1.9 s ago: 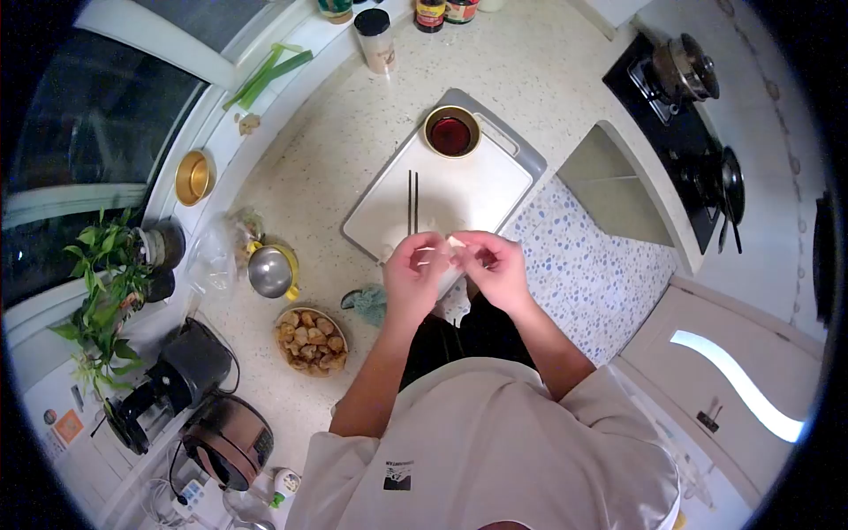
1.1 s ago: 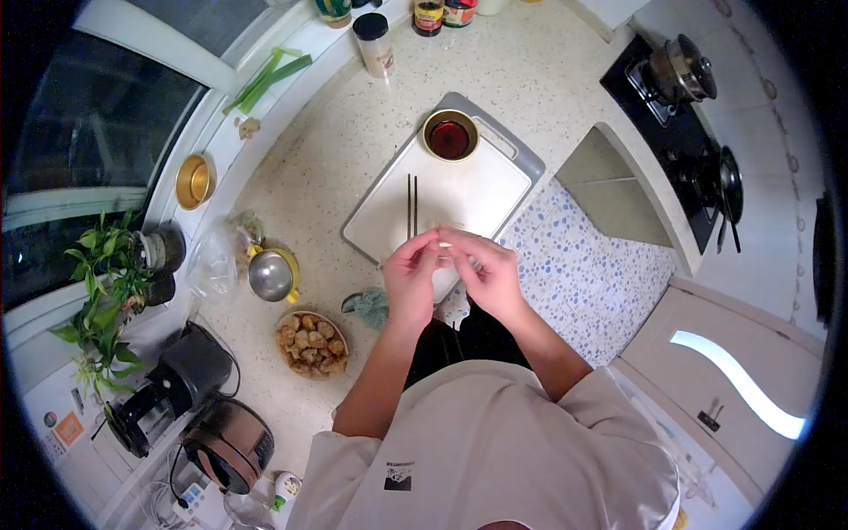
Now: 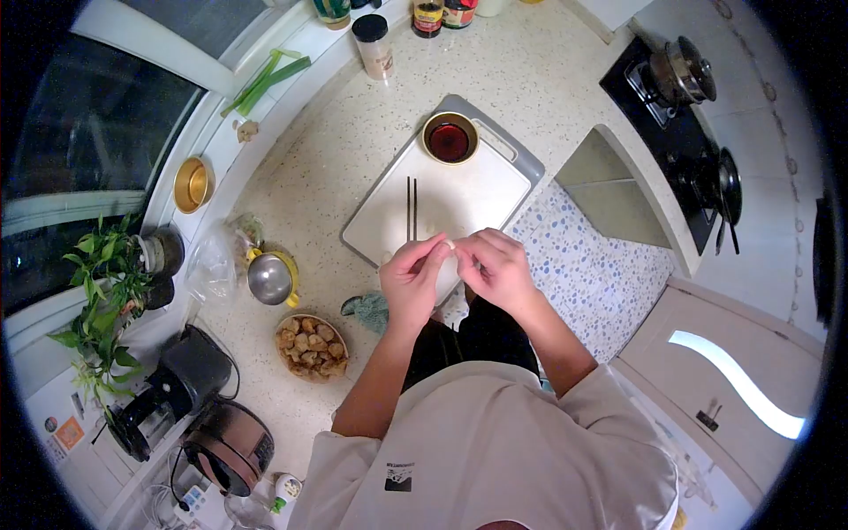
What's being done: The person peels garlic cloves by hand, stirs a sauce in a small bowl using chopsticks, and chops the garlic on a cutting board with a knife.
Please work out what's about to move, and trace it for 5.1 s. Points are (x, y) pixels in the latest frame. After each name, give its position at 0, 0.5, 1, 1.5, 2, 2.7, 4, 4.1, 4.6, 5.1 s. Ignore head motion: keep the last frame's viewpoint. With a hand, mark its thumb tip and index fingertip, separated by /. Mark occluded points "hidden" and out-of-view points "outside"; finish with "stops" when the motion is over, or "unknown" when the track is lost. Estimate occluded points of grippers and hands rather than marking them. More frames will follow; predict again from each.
left hand: (443, 247)/(442, 235) (441, 249)/(441, 243) (451, 256)/(444, 233) (444, 257)/(443, 236) (428, 250)/(433, 229) (428, 244)/(430, 233) (449, 258)/(444, 229) (450, 261)/(444, 231) (443, 256)/(443, 235) (445, 270)/(442, 242)
right hand: (461, 253)/(462, 248) (462, 256)/(460, 251) (462, 259)/(468, 257) (474, 250)/(476, 245) (483, 248)/(491, 241) (455, 252)/(450, 243) (463, 251)/(463, 247) (464, 246)/(464, 244) (482, 253)/(487, 248) (460, 262)/(453, 249)

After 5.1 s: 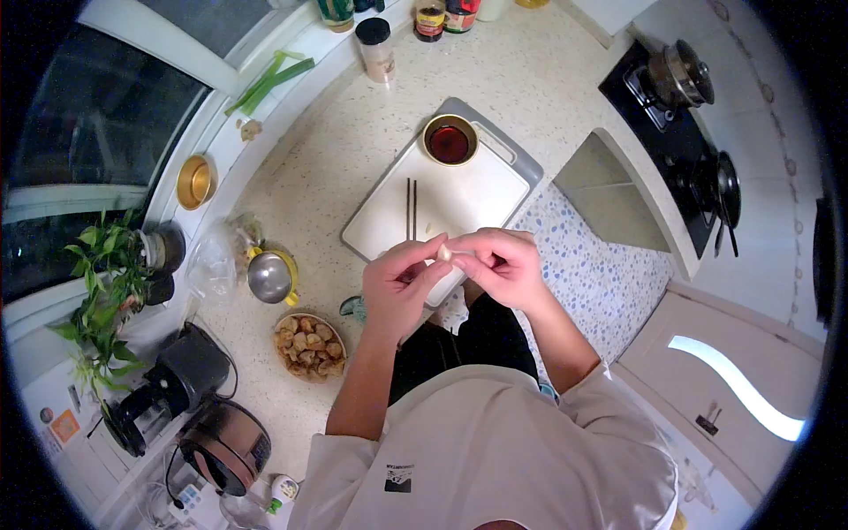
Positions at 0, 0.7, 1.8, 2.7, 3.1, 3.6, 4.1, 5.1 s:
garlic clove: (444, 252) (444, 264) (444, 260) (459, 263) (457, 266) (451, 253) (445, 254) (440, 249)
left hand: (443, 267)/(440, 239) (450, 275)/(443, 253) (439, 262)/(438, 243) (452, 268)/(453, 254) (452, 269)/(454, 257) (447, 255)/(448, 244) (430, 252)/(448, 248) (432, 250)/(444, 244)
right hand: (458, 257)/(451, 245) (458, 272)/(454, 263) (452, 271)/(446, 254) (466, 270)/(463, 256) (469, 273)/(474, 265) (472, 263)/(470, 257) (488, 258)/(493, 250) (455, 259)/(458, 254)

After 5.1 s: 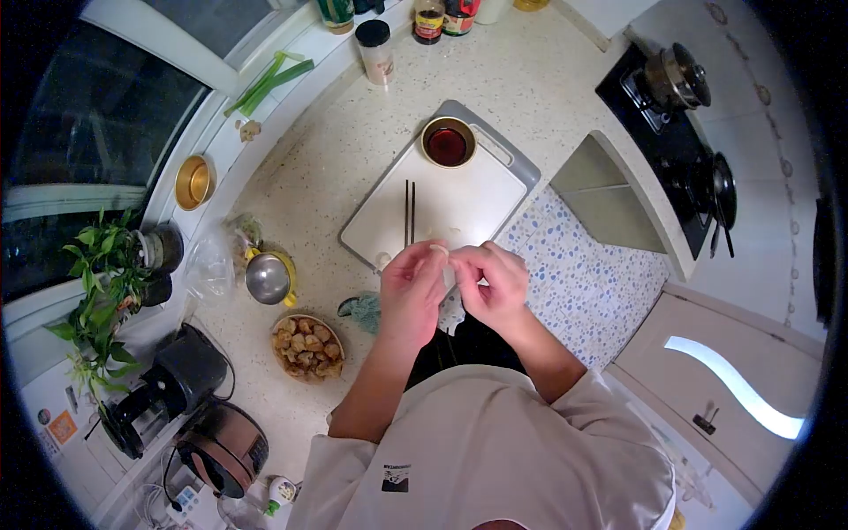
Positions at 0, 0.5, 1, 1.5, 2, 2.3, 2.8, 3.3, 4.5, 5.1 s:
garlic clove: (440, 250) (439, 229) (439, 216) hidden hidden hidden (438, 217) stops
left hand: (432, 252)/(443, 245) (432, 236)/(430, 225) (439, 224)/(434, 215) (235, 303)/(246, 305) (167, 290)/(181, 272) (171, 297)/(182, 280) (195, 315)/(200, 300) (387, 283)/(391, 269) (457, 265)/(472, 264) (448, 255)/(488, 279)
right hand: (455, 260)/(458, 255) (493, 225)/(491, 223) (488, 210)/(489, 211) (290, 251)/(291, 252) (214, 283)/(203, 272) (209, 275)/(200, 275) (217, 284)/(203, 280) (444, 267)/(451, 253) (468, 293)/(466, 264) (466, 294)/(465, 272)

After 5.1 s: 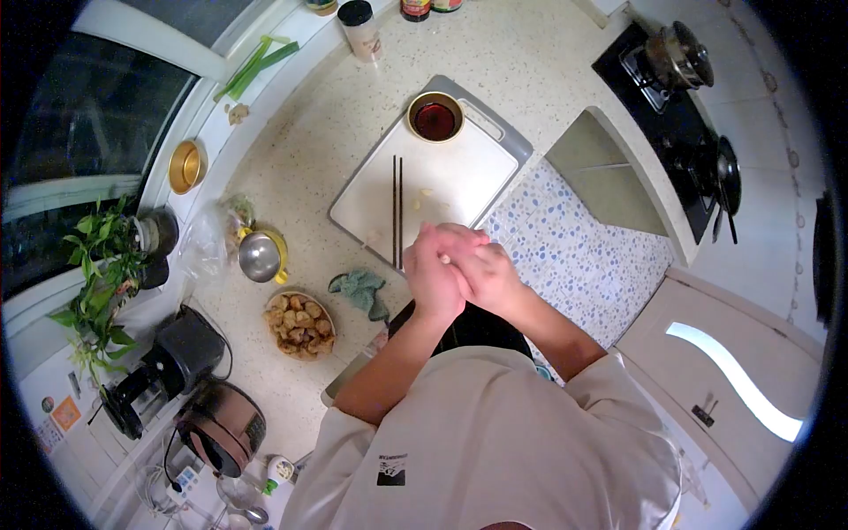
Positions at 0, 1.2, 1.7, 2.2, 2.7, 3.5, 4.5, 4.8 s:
garlic clove: (445, 258) (438, 221) (443, 225) (445, 228) (440, 226) (439, 224) (434, 239) (423, 246)
left hand: (424, 228)/(464, 252) (434, 227)/(435, 217) (437, 229)/(439, 218) (434, 227)/(446, 219) (430, 227)/(439, 219) (434, 232)/(432, 220) (427, 242)/(427, 229) (419, 246)/(424, 237)
right hand: (444, 268)/(442, 245) (447, 230)/(447, 223) (447, 229)/(455, 227) (450, 230)/(453, 230) (444, 237)/(439, 217) (450, 223)/(452, 223) (465, 234)/(466, 219) (434, 241)/(426, 236)

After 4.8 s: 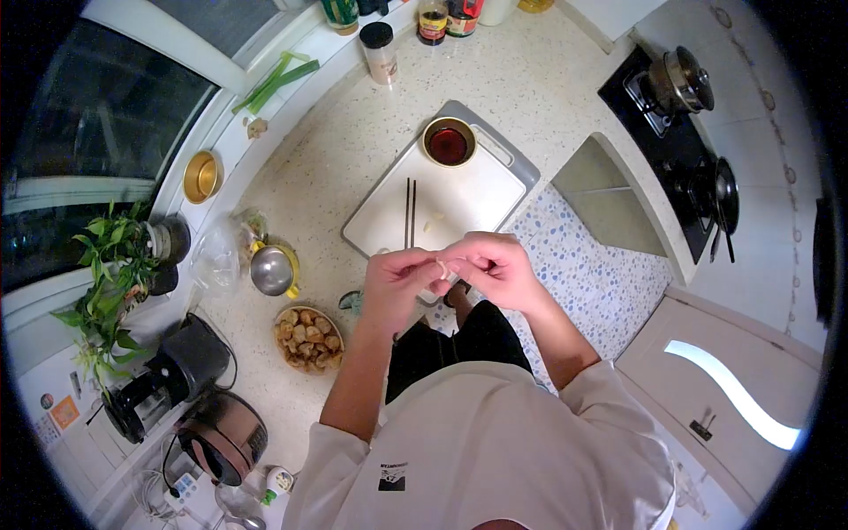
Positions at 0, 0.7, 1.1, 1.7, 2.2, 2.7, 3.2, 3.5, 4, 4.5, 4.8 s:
garlic clove: (443, 269) (442, 273) (438, 258) (442, 254) (445, 259) (449, 251) (450, 252) (451, 253) (443, 248) (401, 244) (382, 245)
left hand: (437, 268)/(443, 260) (438, 266)/(447, 261) (430, 254)/(442, 242) (434, 257)/(443, 244) (436, 262)/(442, 257) (440, 253)/(448, 241) (439, 251)/(447, 241) (439, 248)/(449, 233) (436, 249)/(444, 229) (395, 245)/(401, 226) (375, 250)/(374, 224)
right hand: (454, 264)/(448, 260) (456, 265)/(453, 262) (465, 254)/(469, 249) (465, 246)/(460, 234) (455, 258)/(456, 252) (462, 254)/(464, 247) (468, 252)/(471, 246) (474, 243)/(476, 238) (477, 237)/(484, 228) (429, 199)/(435, 210) (415, 209)/(413, 212)

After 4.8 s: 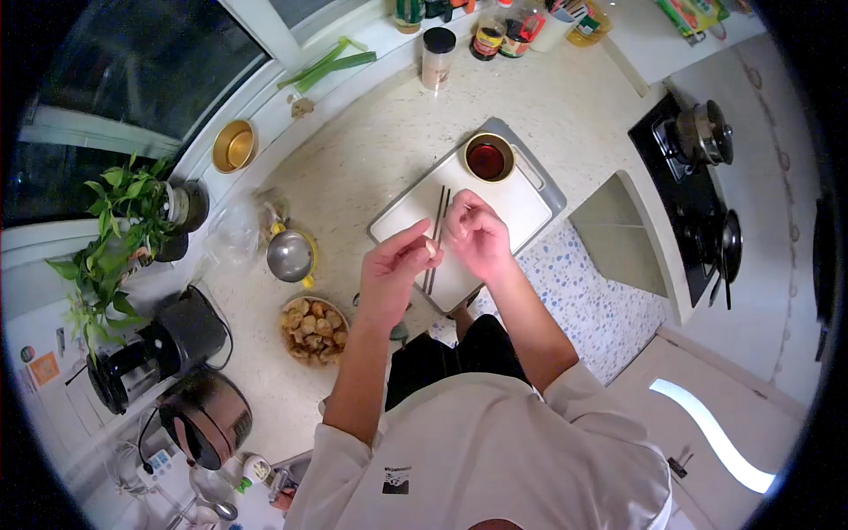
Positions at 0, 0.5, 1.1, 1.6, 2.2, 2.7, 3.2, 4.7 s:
garlic clove: (431, 248) (422, 254) (434, 263) (447, 261) (443, 253) (332, 294) (259, 336) (261, 328)
left hand: (423, 251)/(426, 226) (417, 261)/(416, 237) (429, 269)/(429, 246) (440, 267)/(444, 245) (433, 250)/(442, 230) (315, 296)/(325, 278) (248, 339)/(252, 325) (253, 330)/(255, 317)
right hand: (466, 218)/(465, 220) (428, 257)/(427, 248) (442, 265)/(440, 259) (456, 265)/(462, 261) (475, 267)/(482, 262) (351, 245)/(355, 243) (229, 252)/(221, 244) (233, 241)/(232, 235)

